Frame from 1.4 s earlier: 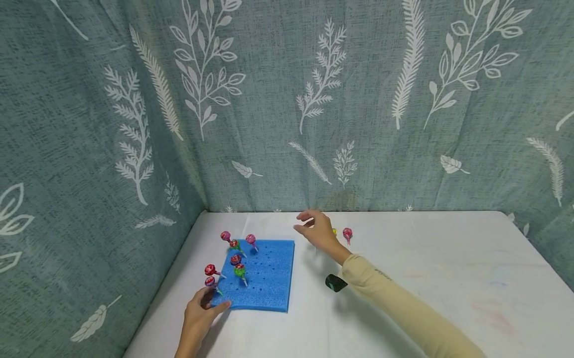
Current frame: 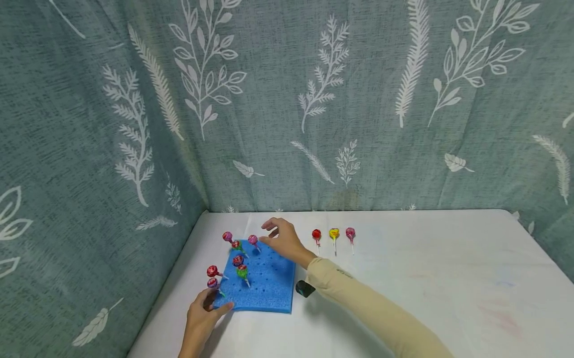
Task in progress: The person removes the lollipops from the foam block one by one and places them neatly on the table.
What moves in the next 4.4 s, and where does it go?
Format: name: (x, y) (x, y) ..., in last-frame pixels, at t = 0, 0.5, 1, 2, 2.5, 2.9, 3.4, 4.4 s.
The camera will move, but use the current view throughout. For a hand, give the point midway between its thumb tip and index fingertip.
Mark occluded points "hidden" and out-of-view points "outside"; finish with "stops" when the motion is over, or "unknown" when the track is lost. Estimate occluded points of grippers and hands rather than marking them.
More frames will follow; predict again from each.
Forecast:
pink lollipop: (253, 241) (253, 241) (252, 240) (255, 233) (268, 222) (279, 220) (293, 218) (320, 222)
right hand: (254, 233) (246, 236) (242, 237) (247, 231) (259, 221) (269, 218) (284, 216) (309, 219)

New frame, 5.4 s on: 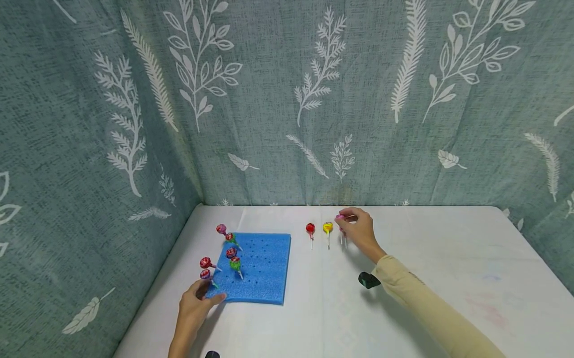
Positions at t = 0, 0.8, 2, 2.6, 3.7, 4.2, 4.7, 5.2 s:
pink lollipop: (340, 219) (349, 218) (355, 224) (356, 225) stops
right hand: (330, 215) (339, 215) (344, 222) (344, 224) (348, 218) (336, 213) (320, 213) (303, 221)

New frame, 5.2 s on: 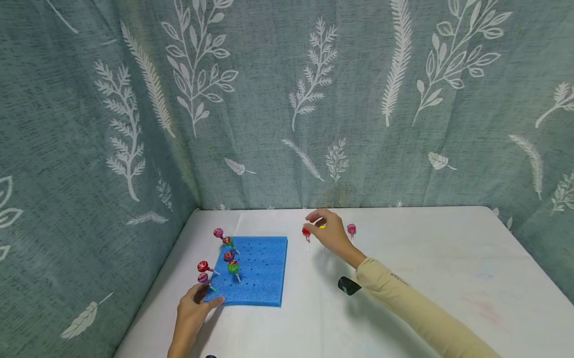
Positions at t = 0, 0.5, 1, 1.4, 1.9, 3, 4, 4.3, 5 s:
green lollipop: (233, 267) (233, 267) (233, 267) (233, 267) (233, 267) (230, 269) (231, 259) (239, 255) (264, 245)
right hand: (299, 222) (280, 229) (259, 238) (247, 246) (235, 256) (221, 268) (222, 257) (230, 253) (254, 244)

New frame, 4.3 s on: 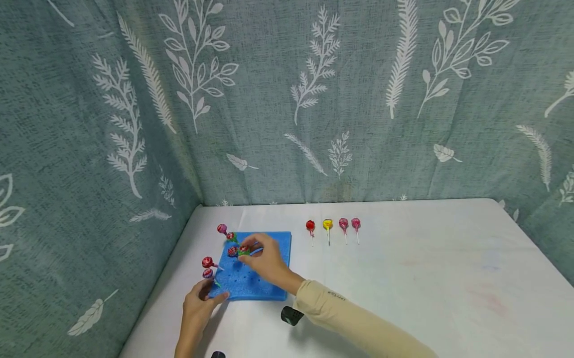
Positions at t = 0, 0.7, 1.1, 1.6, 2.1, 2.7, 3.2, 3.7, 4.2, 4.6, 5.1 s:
green lollipop: (243, 252) (268, 241) (283, 235) (297, 228) (310, 225) (327, 221) (338, 221) (345, 221) (354, 220) (360, 219) (364, 221)
right hand: (234, 250) (258, 240) (273, 232) (289, 225) (301, 224) (319, 219) (331, 218) (338, 219) (345, 217) (350, 214) (356, 215)

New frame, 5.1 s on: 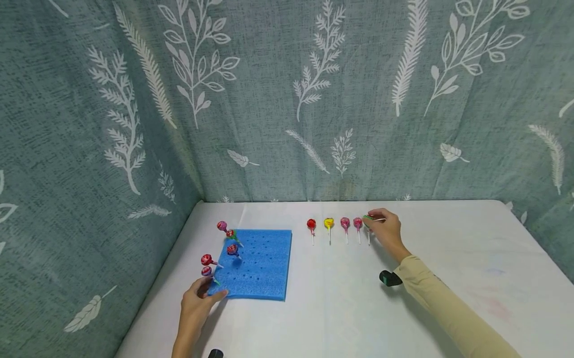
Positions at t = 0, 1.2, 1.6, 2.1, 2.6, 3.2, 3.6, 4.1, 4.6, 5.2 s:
right hand: (358, 215) (360, 219) (360, 219) (361, 219) (362, 214) (344, 212) (331, 214) (312, 220) (293, 226) (276, 234)

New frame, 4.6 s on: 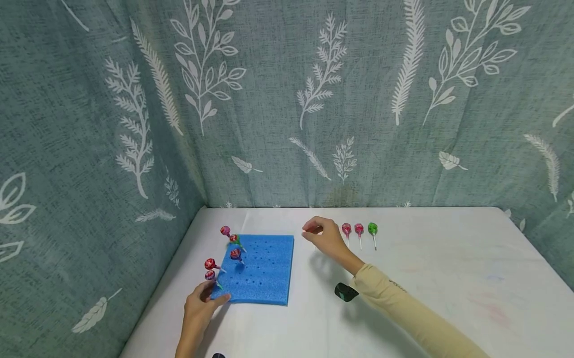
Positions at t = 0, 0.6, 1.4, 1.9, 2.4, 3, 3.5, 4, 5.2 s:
dark blue and red lollipop: (236, 254) (236, 254) (236, 254) (236, 254) (236, 254) (236, 254) (237, 256) (240, 254) (254, 237)
right hand: (296, 230) (279, 238) (258, 243) (246, 247) (232, 251) (224, 253) (227, 255) (230, 252) (245, 236)

